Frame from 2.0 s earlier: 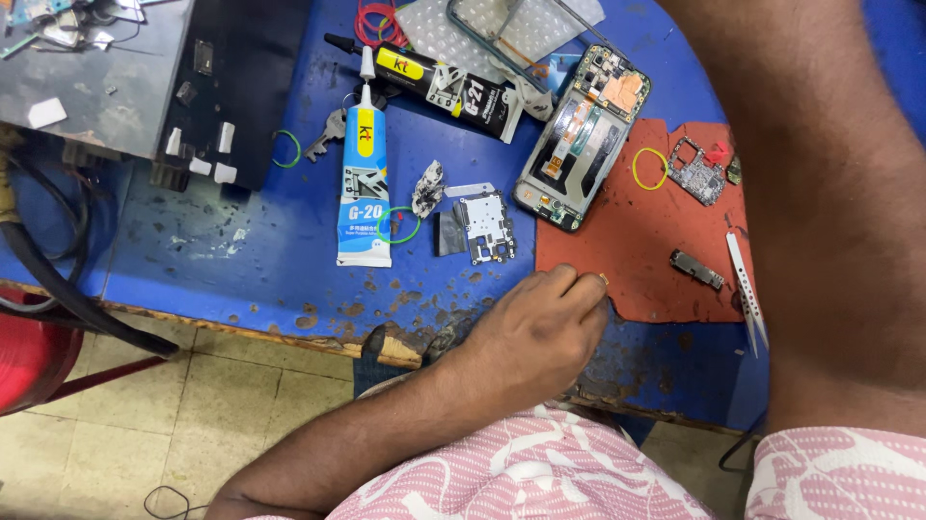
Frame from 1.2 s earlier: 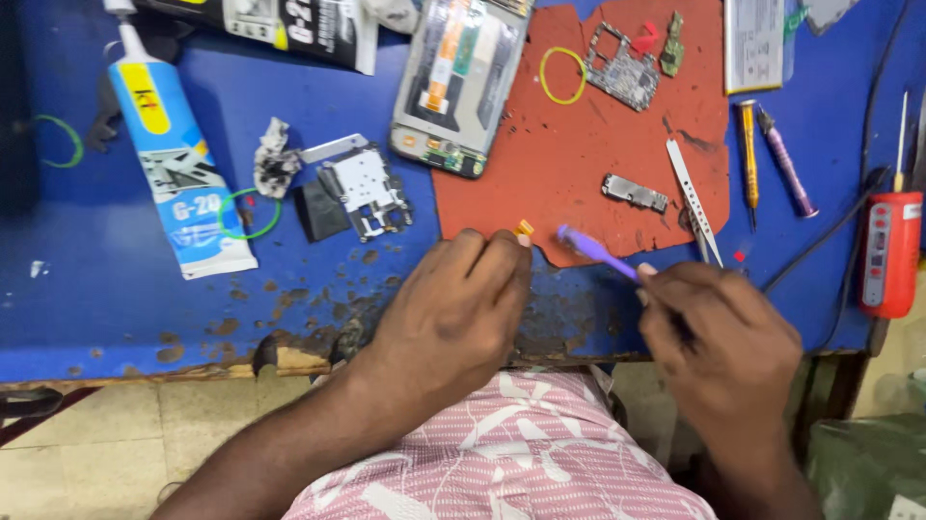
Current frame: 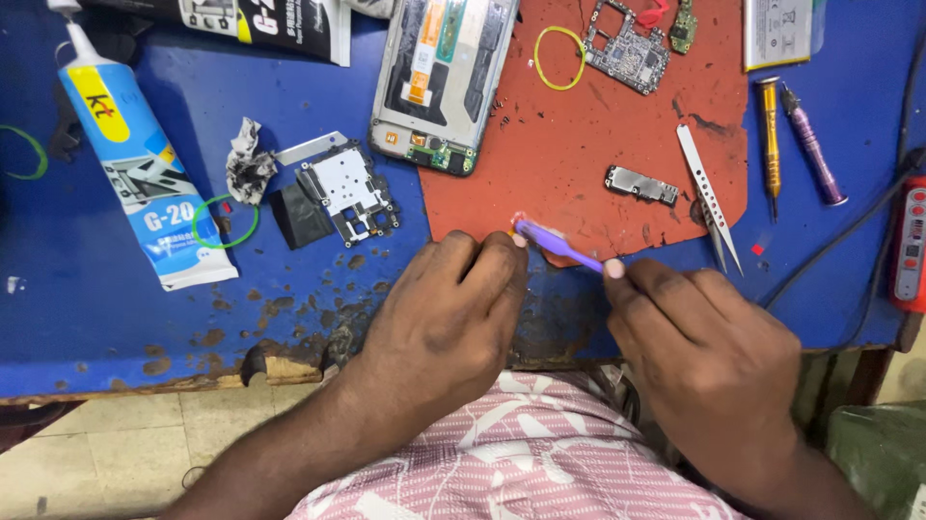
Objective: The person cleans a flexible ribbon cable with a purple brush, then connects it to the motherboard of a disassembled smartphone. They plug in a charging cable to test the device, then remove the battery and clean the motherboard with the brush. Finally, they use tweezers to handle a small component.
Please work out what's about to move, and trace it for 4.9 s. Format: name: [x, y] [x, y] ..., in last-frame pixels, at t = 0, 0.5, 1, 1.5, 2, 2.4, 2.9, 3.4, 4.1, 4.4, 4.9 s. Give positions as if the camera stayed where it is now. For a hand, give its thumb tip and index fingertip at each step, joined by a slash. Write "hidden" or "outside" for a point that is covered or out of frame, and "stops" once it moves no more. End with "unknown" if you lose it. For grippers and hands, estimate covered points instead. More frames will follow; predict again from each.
purple brush: [602, 267] [598, 262] [644, 241] [687, 270] [789, 294] [777, 301] [750, 303] [695, 289] [629, 288] [574, 276] [573, 276]
orange ribbon cable: [517, 228] [515, 235] [518, 230] [519, 243] [532, 300] [545, 359] [514, 333] [513, 295] [490, 245] [478, 240] [477, 235]
left hand: [505, 304]/[514, 260] [505, 306]/[515, 255] [496, 311]/[515, 253] [494, 311]/[520, 257] [529, 359]/[616, 325] [486, 324]/[562, 319] [429, 403]/[533, 362] [450, 332]/[511, 311] [440, 326]/[487, 255] [447, 321]/[486, 251] [447, 314]/[482, 248]
right hand: [618, 304]/[617, 274] [614, 301]/[611, 274] [651, 262]/[665, 248] [691, 282]/[714, 263] [784, 308]/[817, 288] [769, 312]/[799, 295] [745, 308]/[776, 289] [695, 298]/[718, 283] [638, 303]/[647, 275] [588, 305]/[589, 281] [582, 311]/[579, 278]

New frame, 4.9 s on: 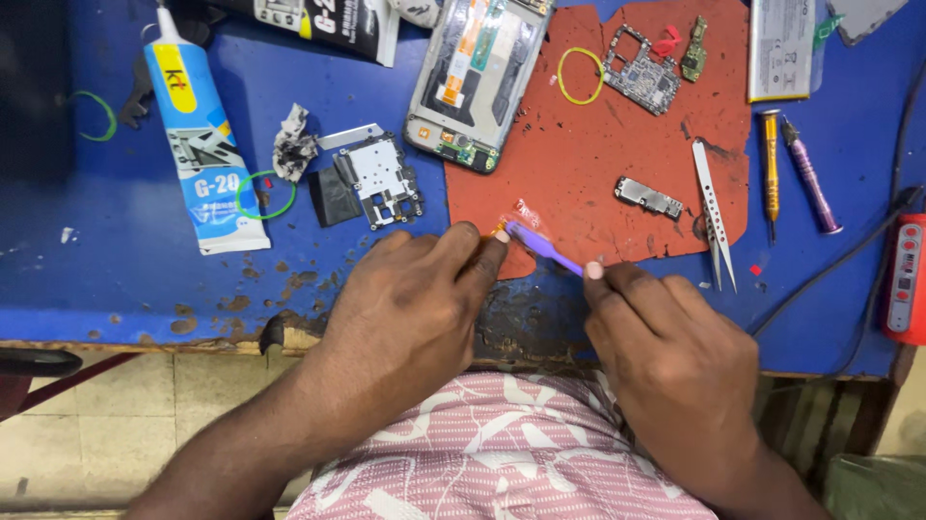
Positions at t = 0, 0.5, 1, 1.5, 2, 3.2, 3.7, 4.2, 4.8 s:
purple brush: [583, 272] [573, 265] [611, 250] [863, 242] [855, 260] stops
orange ribbon cable: [498, 230] [492, 234] [511, 247] [567, 326] [579, 374] outside [575, 456] [570, 367] [592, 370]
left hand: [465, 301]/[501, 242] [466, 308]/[500, 244] [465, 314]/[511, 262] [502, 374]/[575, 363] [527, 407]/[560, 433] [545, 517]/outside [518, 447]/[552, 443] [538, 425]/[547, 410] [516, 444]/[557, 406]
right hand: [589, 306]/[588, 275] [590, 307]/[585, 272] [650, 303]/[657, 284] [872, 283]/[878, 275] [602, 365]/[606, 353] outside [709, 404]/[663, 380] [598, 374]/[586, 351] [636, 355]/[656, 359]

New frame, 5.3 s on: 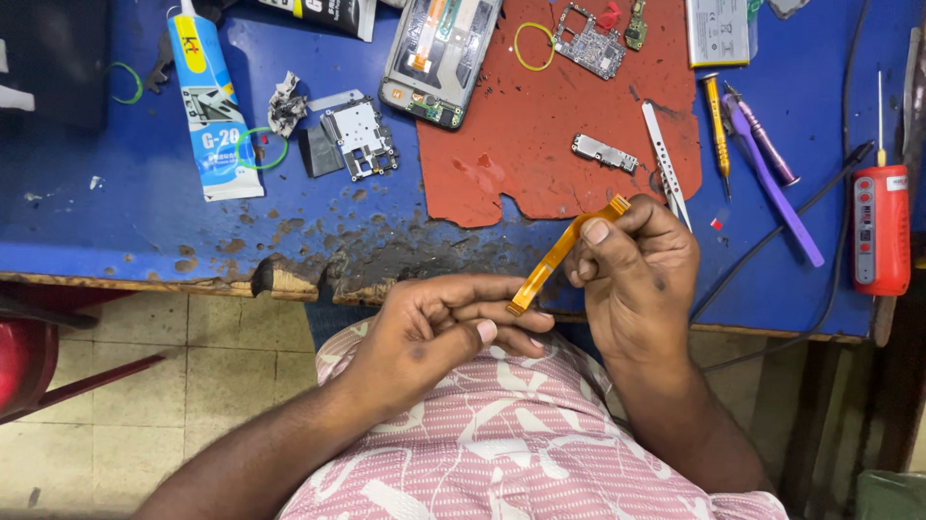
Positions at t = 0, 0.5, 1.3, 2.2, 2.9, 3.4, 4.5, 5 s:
orange ribbon cable: [558, 251] [564, 264] [594, 254] [607, 232] [525, 296] [519, 307] [515, 312] [514, 313]
disassembled smartphone: [446, 36] [446, 36] [446, 36] [458, 20] [482, 224] [489, 248] [487, 257] [486, 257]
left hand: [483, 335]/[527, 281] [496, 304]/[508, 299] [433, 125]/[414, 113] [453, 71]/[423, 2] [497, 247]/[516, 187] [515, 259]/[537, 222] [508, 257]/[526, 236] [505, 252]/[520, 234]
right hand: [599, 226]/[616, 238] [603, 244]/[613, 251] [625, 260]/[634, 255] [602, 272]/[630, 270] [533, 338]/[564, 328] [523, 343]/[555, 337] [517, 347]/[550, 337] [518, 345]/[547, 335]

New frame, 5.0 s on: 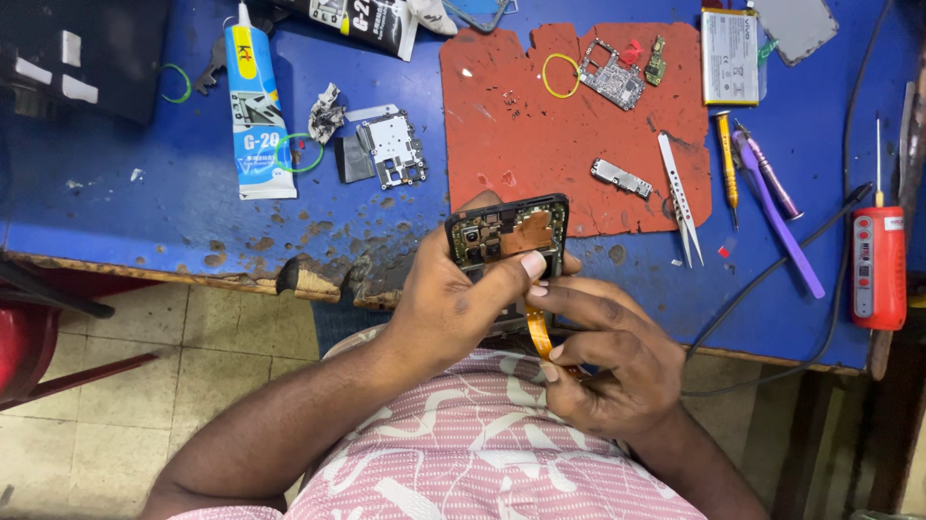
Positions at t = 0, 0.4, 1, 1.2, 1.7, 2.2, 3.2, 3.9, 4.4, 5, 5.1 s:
orange ribbon cable: [535, 321] [532, 316] [525, 296] [504, 249] [516, 241] [532, 378] [560, 324] [568, 313] [564, 307] [561, 306] [558, 320]
disassembled smartphone: [508, 266] [506, 260] [502, 259] [480, 233] [480, 213] [544, 320] [558, 324] [571, 330] [564, 327] stops
left hand: [530, 261]/[545, 245] [527, 257]/[543, 241] [517, 234]/[532, 226] [489, 204]/[509, 192] [505, 215]/[495, 159] [522, 351]/[543, 257] [573, 298]/[614, 221] [563, 347]/[604, 220] [557, 336]/[603, 219] [559, 327]/[597, 219] [563, 310]/[598, 217]
right hand: [537, 353]/[566, 343] [541, 349]/[564, 340] [543, 339]/[569, 329] [567, 316]/[592, 297] [572, 293]/[596, 235] [617, 278]/[637, 215] [581, 282]/[604, 275] [581, 284]/[602, 272] [573, 294]/[586, 264] [570, 289]/[584, 264] [577, 285]/[586, 264]

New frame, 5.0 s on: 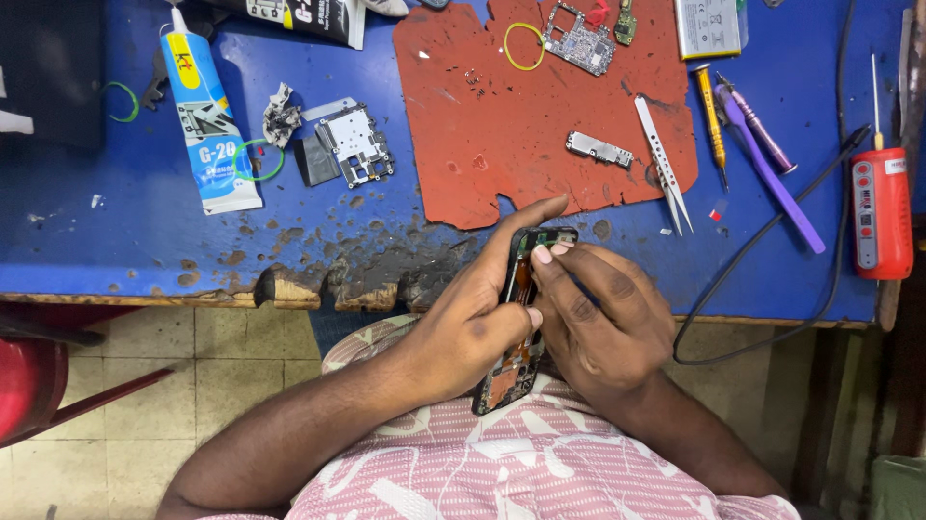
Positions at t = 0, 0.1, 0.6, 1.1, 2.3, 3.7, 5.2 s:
orange ribbon cable: [524, 296] [521, 311] hidden hidden [473, 332] hidden hidden
disassembled smartphone: [519, 318] [517, 318] [520, 312] [517, 317] [476, 357] [428, 139] [430, 149]
black charging cable: [726, 267] [726, 267] [726, 267] [726, 267] [726, 267] [741, 276] [709, 362]
left hand: [523, 318]/[555, 201] [525, 300]/[555, 199] [533, 266]/[553, 206] [529, 278]/[549, 207] [483, 260]/[529, 243] [457, 208]/[448, 178] [486, 228]/[468, 185]
right hand: [534, 277]/[540, 251] [540, 273]/[541, 251] [549, 273]/[545, 254] [540, 272]/[541, 249] [544, 319]/[534, 308] outside [526, 277]/[555, 240]

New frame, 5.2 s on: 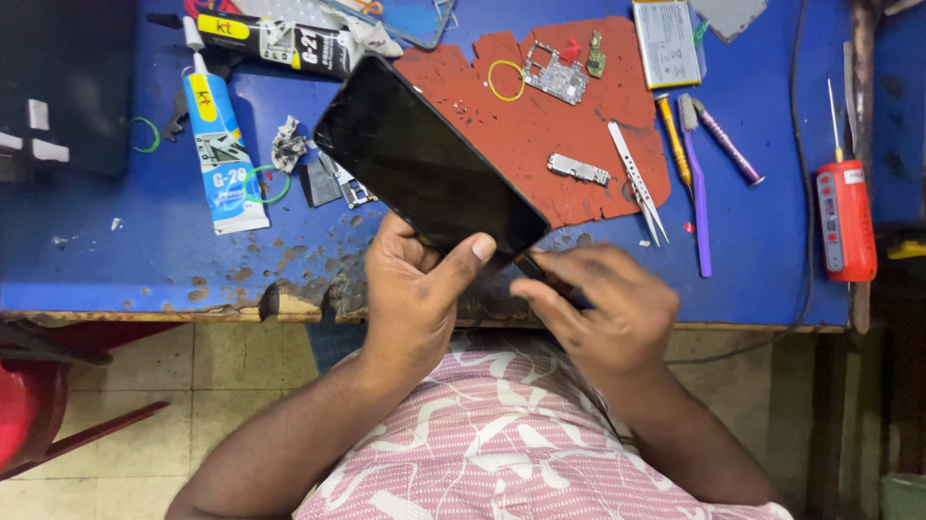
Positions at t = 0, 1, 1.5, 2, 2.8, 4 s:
disassembled smartphone: [431, 170] outside [548, 11] [538, 20] [482, 44] [476, 25]
black charging cable: [694, 361] [582, 240] [573, 241] [577, 240] [584, 243] [604, 236]
left hand: [484, 241]/[467, 203] outside [504, 73]/outside [495, 72]/outside [509, 83]/[511, 60] [505, 69]/[513, 43]
right hand: [522, 287]/[548, 251] [573, 79]/[572, 47] [575, 117]/[574, 87] [571, 123]/[568, 91] [567, 140]/[543, 97] [593, 115]/[561, 96]

